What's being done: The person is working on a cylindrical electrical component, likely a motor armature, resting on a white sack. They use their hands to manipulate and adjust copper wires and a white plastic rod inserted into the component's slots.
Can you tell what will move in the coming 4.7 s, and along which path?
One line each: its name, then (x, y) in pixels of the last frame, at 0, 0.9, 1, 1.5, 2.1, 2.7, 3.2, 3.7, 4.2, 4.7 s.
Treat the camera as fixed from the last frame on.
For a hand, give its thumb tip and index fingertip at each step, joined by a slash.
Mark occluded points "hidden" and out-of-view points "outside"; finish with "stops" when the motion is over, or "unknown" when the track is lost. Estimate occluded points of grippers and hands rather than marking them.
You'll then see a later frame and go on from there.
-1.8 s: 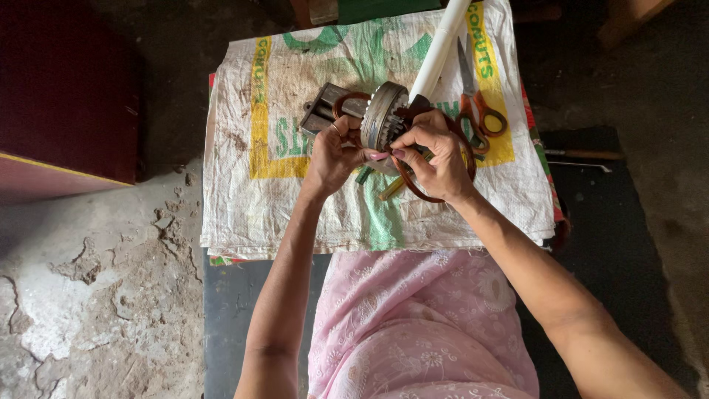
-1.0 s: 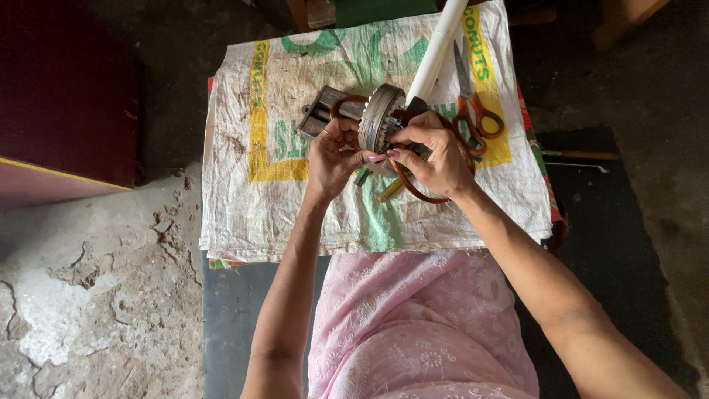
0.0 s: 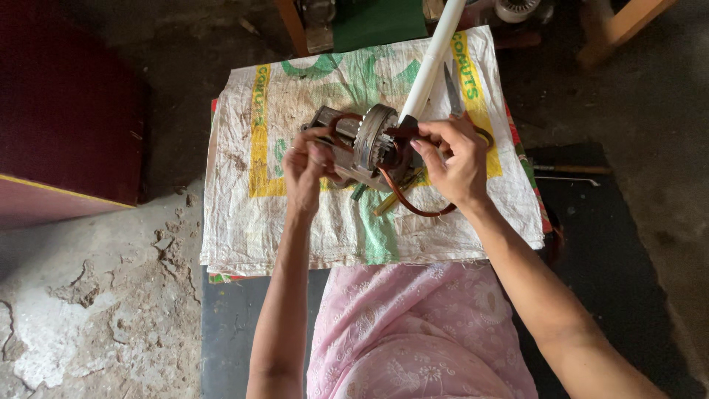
left hand: (323, 144)/(327, 131) (344, 118)/(350, 112) (345, 119)/(351, 115) (356, 117)/(359, 119) (361, 120)/(361, 119) (360, 119)/(360, 119) (364, 122)/(364, 121) stops
right hand: (416, 141)/(423, 128) (396, 142)/(405, 134) (398, 139)/(404, 132) (403, 147)/(406, 146) (388, 147)/(404, 130) (427, 153)/(429, 148) (388, 142)/(404, 129) (419, 148)/(425, 142) (420, 143)/(430, 126) (390, 143)/(401, 138)

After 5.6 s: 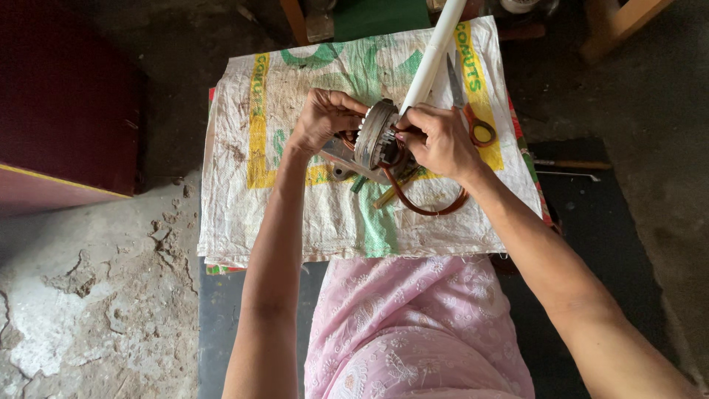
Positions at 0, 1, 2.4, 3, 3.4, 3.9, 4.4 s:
right hand: (401, 135)/(402, 128) (407, 134)/(409, 136) (405, 108)/(371, 95) (392, 138)/(408, 118) (399, 138)/(407, 129) stops

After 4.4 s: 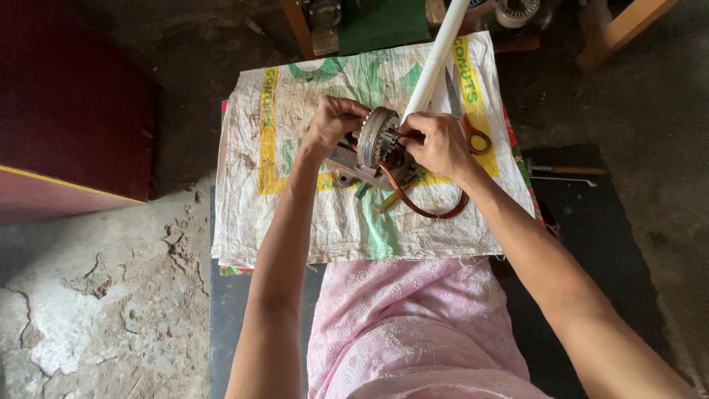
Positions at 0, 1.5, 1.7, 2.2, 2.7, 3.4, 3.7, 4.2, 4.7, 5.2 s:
right hand: (402, 140)/(404, 131) (415, 138)/(402, 135) (415, 137)/(402, 132) (413, 137)/(401, 132) (412, 139)/(406, 134) (421, 142)/(406, 135) (423, 138)/(405, 134) (418, 139)/(406, 135) (413, 138)/(411, 130) (403, 135)/(410, 133)

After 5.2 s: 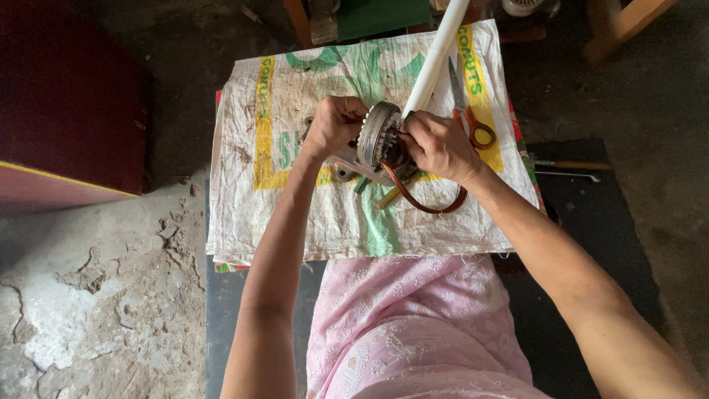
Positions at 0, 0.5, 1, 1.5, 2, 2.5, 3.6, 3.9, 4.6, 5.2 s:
left hand: (358, 118)/(366, 121) (360, 121)/(365, 118) (361, 121)/(364, 121) (354, 115)/(361, 120) (353, 112)/(361, 120) (358, 117)/(362, 120) (391, 110)/(391, 106) (393, 86)/(390, 97) (341, 84)/(363, 89) (358, 122)/(365, 115)

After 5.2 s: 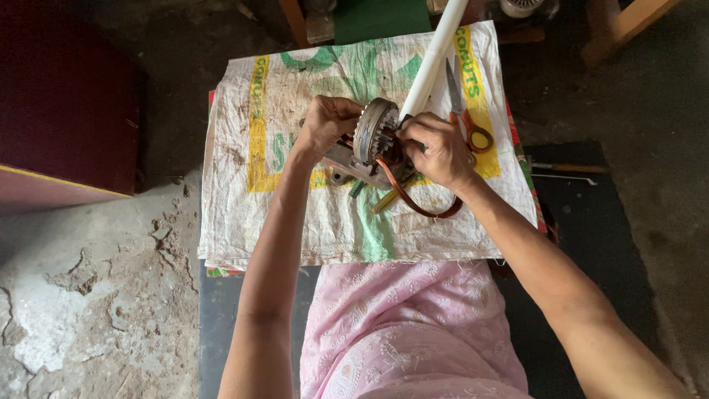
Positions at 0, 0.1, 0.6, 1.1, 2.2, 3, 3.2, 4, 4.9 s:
left hand: (356, 124)/(363, 116) (355, 124)/(364, 115) (359, 121)/(365, 114) (359, 116)/(363, 105) (365, 108)/(370, 109) (365, 116)/(368, 113) (365, 117)/(369, 111) (368, 114)/(370, 113) (363, 131)/(370, 116)
right hand: (404, 142)/(402, 139) (407, 142)/(403, 139) (396, 140)/(400, 131) (397, 137)/(401, 133) (393, 132)/(402, 136) (410, 131)/(410, 130) (413, 135)/(409, 132) (392, 135)/(401, 134) (390, 135)/(390, 130)

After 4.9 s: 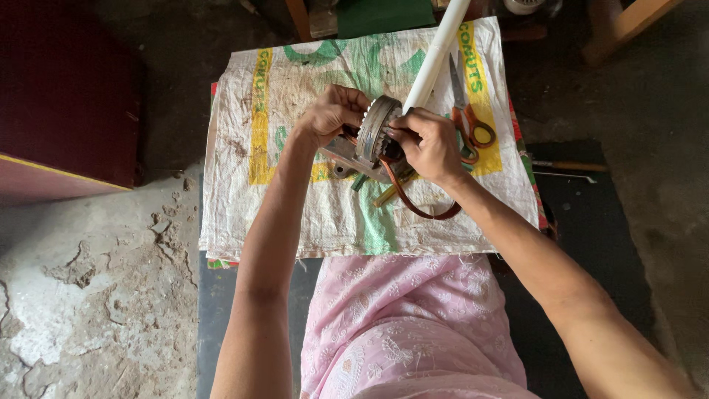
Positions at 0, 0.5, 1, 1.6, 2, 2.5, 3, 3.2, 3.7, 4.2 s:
left hand: (366, 126)/(372, 111) (370, 125)/(370, 113) (364, 110)/(370, 102) (361, 125)/(369, 115) (366, 127)/(370, 114) (355, 122)/(362, 115) (358, 123)/(368, 117) (356, 124)/(369, 118) (386, 105)/(378, 112) (377, 94)/(360, 114)
right hand: (393, 131)/(392, 126) (407, 131)/(407, 126) (407, 130)/(409, 128) (408, 131)/(406, 129) (413, 135)/(403, 131) stops

